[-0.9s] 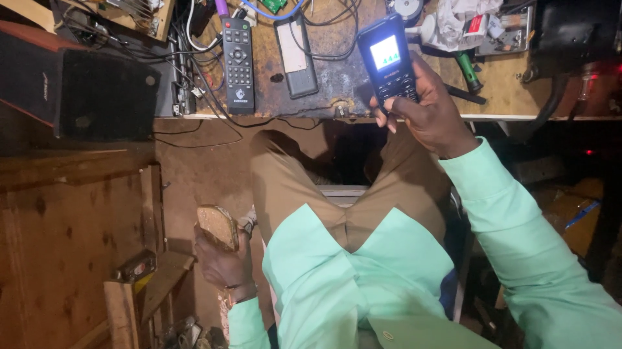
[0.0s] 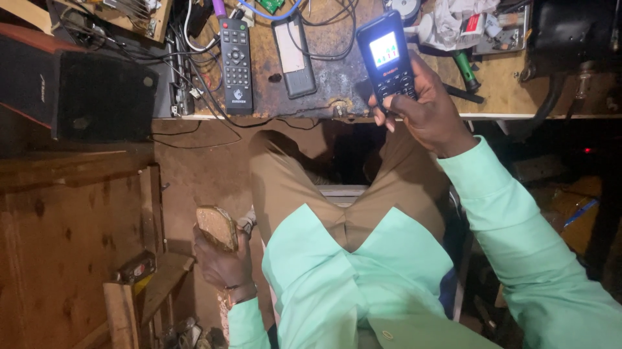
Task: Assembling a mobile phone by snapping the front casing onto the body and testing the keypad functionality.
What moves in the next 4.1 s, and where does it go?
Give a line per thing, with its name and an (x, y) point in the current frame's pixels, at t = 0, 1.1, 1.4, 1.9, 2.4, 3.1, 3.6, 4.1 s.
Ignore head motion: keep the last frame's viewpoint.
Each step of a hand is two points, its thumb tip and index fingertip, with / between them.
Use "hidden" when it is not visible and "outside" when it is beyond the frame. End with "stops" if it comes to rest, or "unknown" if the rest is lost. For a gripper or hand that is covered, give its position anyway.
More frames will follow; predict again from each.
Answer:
blue mobile phone body with lit screen: (387, 61) (378, 61) (376, 58) (358, 72) (358, 69) (376, 66) (386, 79) (387, 75)
black phone front casing with keypad: (388, 65) (379, 64) (376, 61) (359, 73) (358, 71) (377, 67) (386, 82) (358, 58)
left hand: (240, 228)/(194, 228) (285, 183)/(259, 161) (392, 80)/(357, 27) (379, 72)/(345, 22) (378, 71)/(343, 19) (393, 110)/(354, 40) (383, 123)/(372, 60) (344, 78)/(355, 65)
right hand: (383, 98)/(378, 54) (386, 91)/(367, 69) (397, 83)/(369, 59) (376, 116)/(355, 85) (372, 115)/(359, 98) (371, 104)/(367, 54) (386, 82)/(402, 32) (394, 75)/(414, 13)

